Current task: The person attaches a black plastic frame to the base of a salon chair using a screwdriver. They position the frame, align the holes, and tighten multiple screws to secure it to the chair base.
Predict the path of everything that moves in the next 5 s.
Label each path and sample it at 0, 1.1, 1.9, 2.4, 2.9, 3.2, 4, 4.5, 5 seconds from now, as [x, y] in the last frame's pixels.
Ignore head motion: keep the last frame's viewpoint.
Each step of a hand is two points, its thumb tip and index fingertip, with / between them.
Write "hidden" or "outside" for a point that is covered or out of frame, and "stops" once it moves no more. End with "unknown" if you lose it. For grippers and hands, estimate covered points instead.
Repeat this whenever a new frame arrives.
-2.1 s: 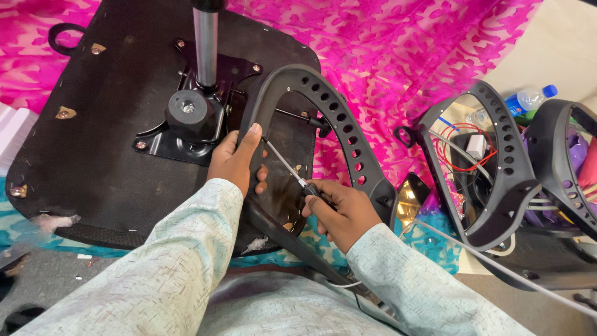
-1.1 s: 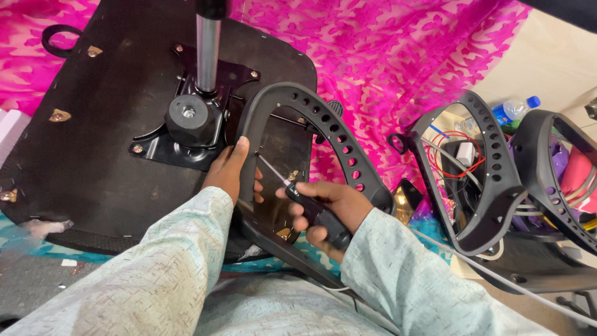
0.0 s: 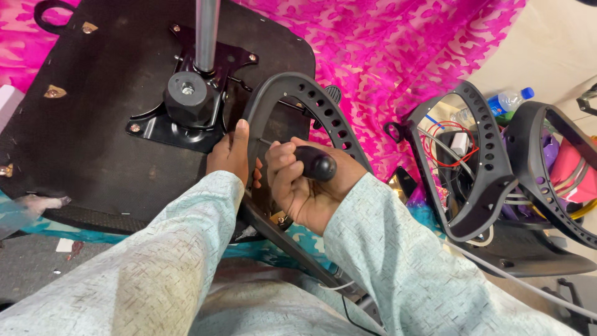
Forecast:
black-handled screwdriver: [303, 157] [305, 163] [295, 179] [298, 189] [296, 192] [292, 184] [280, 184] [278, 187] [280, 183]
right hand: [294, 138]/[288, 147] [298, 141]/[286, 152] [299, 168]/[283, 173] [302, 173]/[281, 186] [301, 179]/[286, 193] [297, 173]/[279, 178] [287, 171]/[268, 176] [283, 170]/[267, 184] [283, 160]/[259, 170]

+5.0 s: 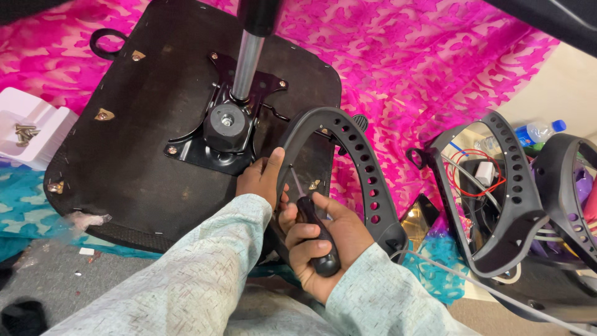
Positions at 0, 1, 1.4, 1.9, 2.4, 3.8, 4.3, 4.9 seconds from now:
right hand: [313, 192]/[291, 202] [321, 186]/[304, 197] [317, 198]/[304, 206] [317, 196]/[302, 201] [316, 202]/[302, 202] [317, 194]/[297, 204] [321, 200]/[296, 204] [320, 204]/[306, 216]

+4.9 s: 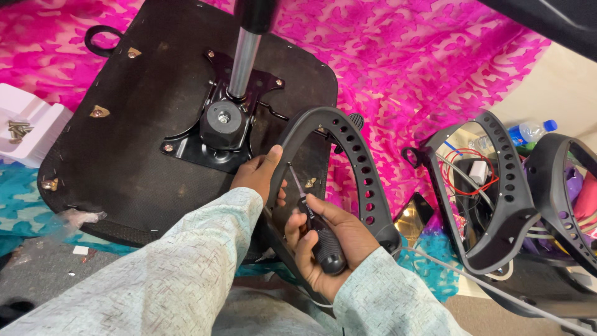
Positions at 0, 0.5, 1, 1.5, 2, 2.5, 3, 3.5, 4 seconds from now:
black-handled screwdriver: [312, 216] [313, 216] [313, 217] [311, 217] [309, 218] [338, 229] [326, 175] [317, 172] [307, 170]
right hand: [316, 201]/[303, 214] [315, 195]/[301, 209] [320, 197]/[298, 208] [313, 203]/[294, 207] [314, 204]/[296, 211] [331, 205]/[329, 220] [299, 164]/[301, 167] [289, 164]/[294, 168] [289, 164]/[293, 169]

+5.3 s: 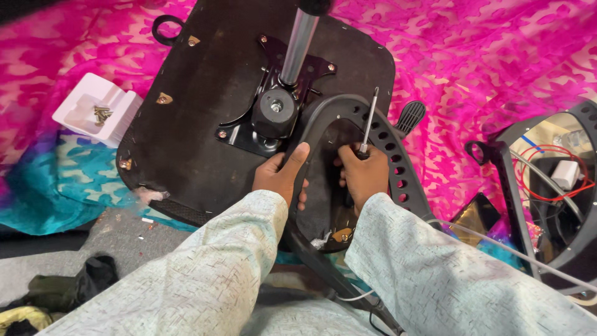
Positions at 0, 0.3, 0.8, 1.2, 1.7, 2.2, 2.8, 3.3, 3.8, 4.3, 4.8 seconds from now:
black plastic armrest frame: [312, 135] [314, 136] [306, 144] [302, 165] [301, 174] stops
black-handled screwdriver: [362, 154] [362, 150] [377, 181] [369, 201] [368, 202] [369, 195] [366, 191] [366, 186] [383, 153] [387, 139] [384, 143]
left hand: [307, 145]/[306, 169] [309, 147]/[309, 170] [311, 151]/[306, 165] [317, 149]/[316, 151] [314, 163]/[315, 151] [316, 163]/[315, 157] [315, 164]/[314, 156] [315, 164]/[313, 157] [314, 164]/[311, 156] [313, 160]/[313, 153] [313, 160]/[314, 150]
right hand: [342, 149]/[342, 154] [344, 143]/[340, 151] [359, 172]/[355, 171] [367, 199]/[352, 197] [360, 212]/[361, 190] [368, 208]/[371, 187] [366, 204]/[368, 183] [363, 197]/[365, 182] [394, 164]/[403, 141] [404, 139]/[413, 141] [390, 164]/[392, 134]

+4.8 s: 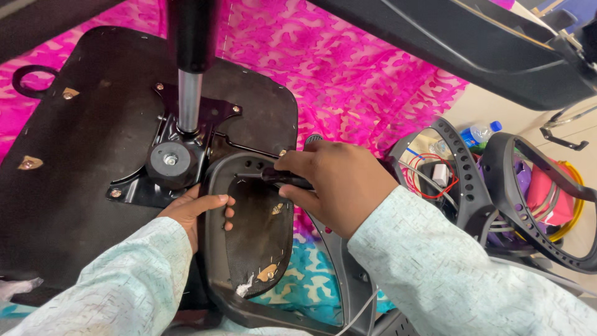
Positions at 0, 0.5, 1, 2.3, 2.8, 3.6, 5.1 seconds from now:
black-handled screwdriver: [277, 176] [276, 171] [274, 185] [269, 164] [267, 170] [272, 166] [272, 172]
left hand: [224, 198]/[225, 187] [222, 199]/[222, 191] [223, 198]/[225, 193] [225, 194]/[220, 197] stops
right hand: [286, 195]/[284, 166] [284, 144]/[279, 159] [285, 208]/[275, 174] [269, 172]/[276, 153] [278, 185]/[294, 171] [281, 173]/[267, 151] [284, 184]/[286, 168]

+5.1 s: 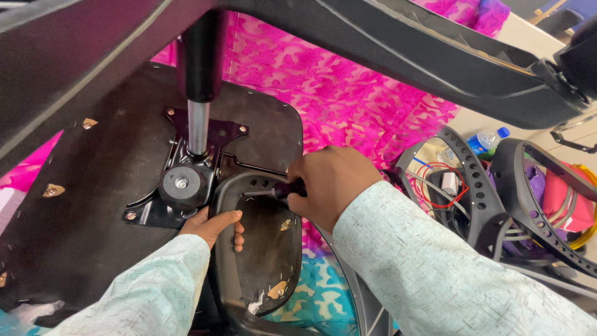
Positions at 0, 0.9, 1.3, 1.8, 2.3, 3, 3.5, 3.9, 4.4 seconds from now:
left hand: [239, 213]/[234, 217] [226, 205]/[232, 203] [223, 199]/[230, 205] stops
right hand: [295, 201]/[296, 187] [290, 194]/[308, 188] [298, 201]/[296, 184] [279, 212]/[300, 185] [277, 202]/[296, 181] [290, 205]/[298, 186] [289, 202]/[297, 179] [294, 205]/[306, 195] [297, 206]/[305, 192]

